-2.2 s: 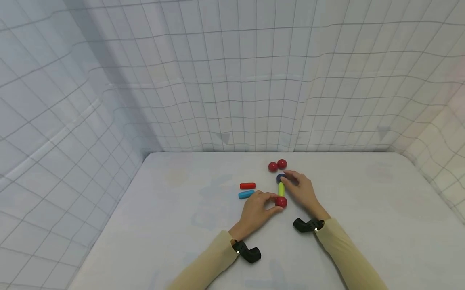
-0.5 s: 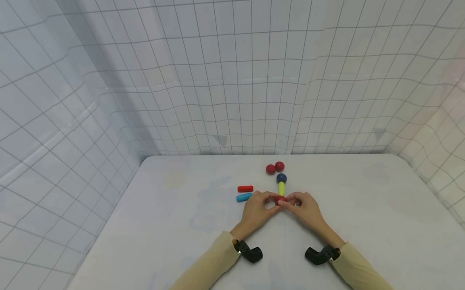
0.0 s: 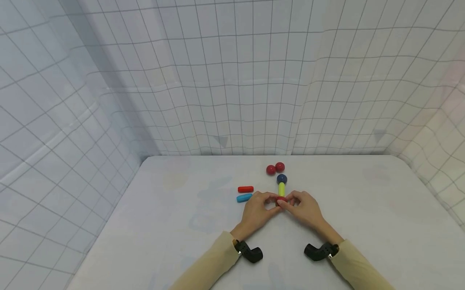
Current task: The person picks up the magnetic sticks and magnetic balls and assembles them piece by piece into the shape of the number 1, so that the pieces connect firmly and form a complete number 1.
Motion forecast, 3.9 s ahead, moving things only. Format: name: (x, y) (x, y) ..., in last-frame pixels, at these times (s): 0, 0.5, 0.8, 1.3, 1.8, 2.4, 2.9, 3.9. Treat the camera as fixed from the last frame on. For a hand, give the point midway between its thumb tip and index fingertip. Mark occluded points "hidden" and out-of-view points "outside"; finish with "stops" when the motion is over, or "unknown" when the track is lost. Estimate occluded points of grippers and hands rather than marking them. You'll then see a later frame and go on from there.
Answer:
light blue magnetic stick: (244, 197) (244, 197) (244, 197) (246, 197) (248, 198) (250, 199) (254, 203) (262, 210)
left hand: (273, 202) (272, 203) (263, 200) (241, 196) (240, 196) (243, 199) (249, 202) (256, 211)

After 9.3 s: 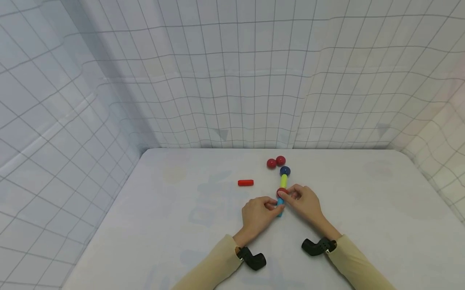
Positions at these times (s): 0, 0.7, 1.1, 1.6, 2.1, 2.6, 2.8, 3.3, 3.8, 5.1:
left hand: (272, 204) (273, 204) (272, 204) (272, 204) (272, 203) (267, 201) (266, 200) (266, 186) (269, 167) (266, 162)

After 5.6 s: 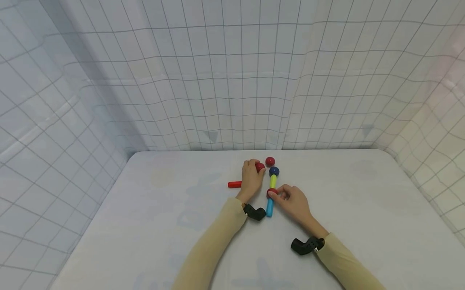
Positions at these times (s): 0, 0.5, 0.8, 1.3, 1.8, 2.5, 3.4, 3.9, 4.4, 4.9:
red magnetic ball: (259, 167) (261, 173) (261, 175) (261, 183) (260, 192) (255, 199) (255, 204) (255, 206) (256, 209) (258, 210)
left hand: (254, 165) (254, 172) (255, 175) (257, 181) (255, 191) (251, 200) (249, 203) (250, 205) (250, 208) (251, 211)

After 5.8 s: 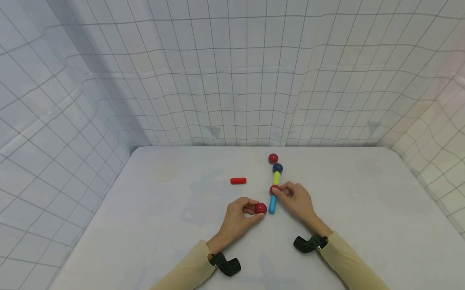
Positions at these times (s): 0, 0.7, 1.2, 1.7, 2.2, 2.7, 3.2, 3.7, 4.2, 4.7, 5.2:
red magnetic ball: (261, 209) (262, 212) (263, 213) (264, 214) (266, 215) (266, 215) (267, 215) stops
left hand: (254, 210) (256, 214) (257, 214) (258, 216) (259, 217) (260, 216) (260, 216) (261, 217) stops

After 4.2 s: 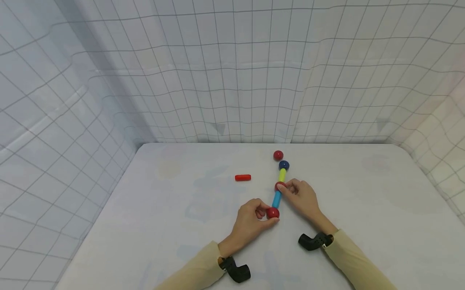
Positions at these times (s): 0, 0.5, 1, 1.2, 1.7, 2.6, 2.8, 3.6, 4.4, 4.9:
left hand: (266, 214) (268, 215) (269, 214) (269, 215) (270, 215) (270, 214) (270, 214) (261, 204) (239, 177) (239, 177)

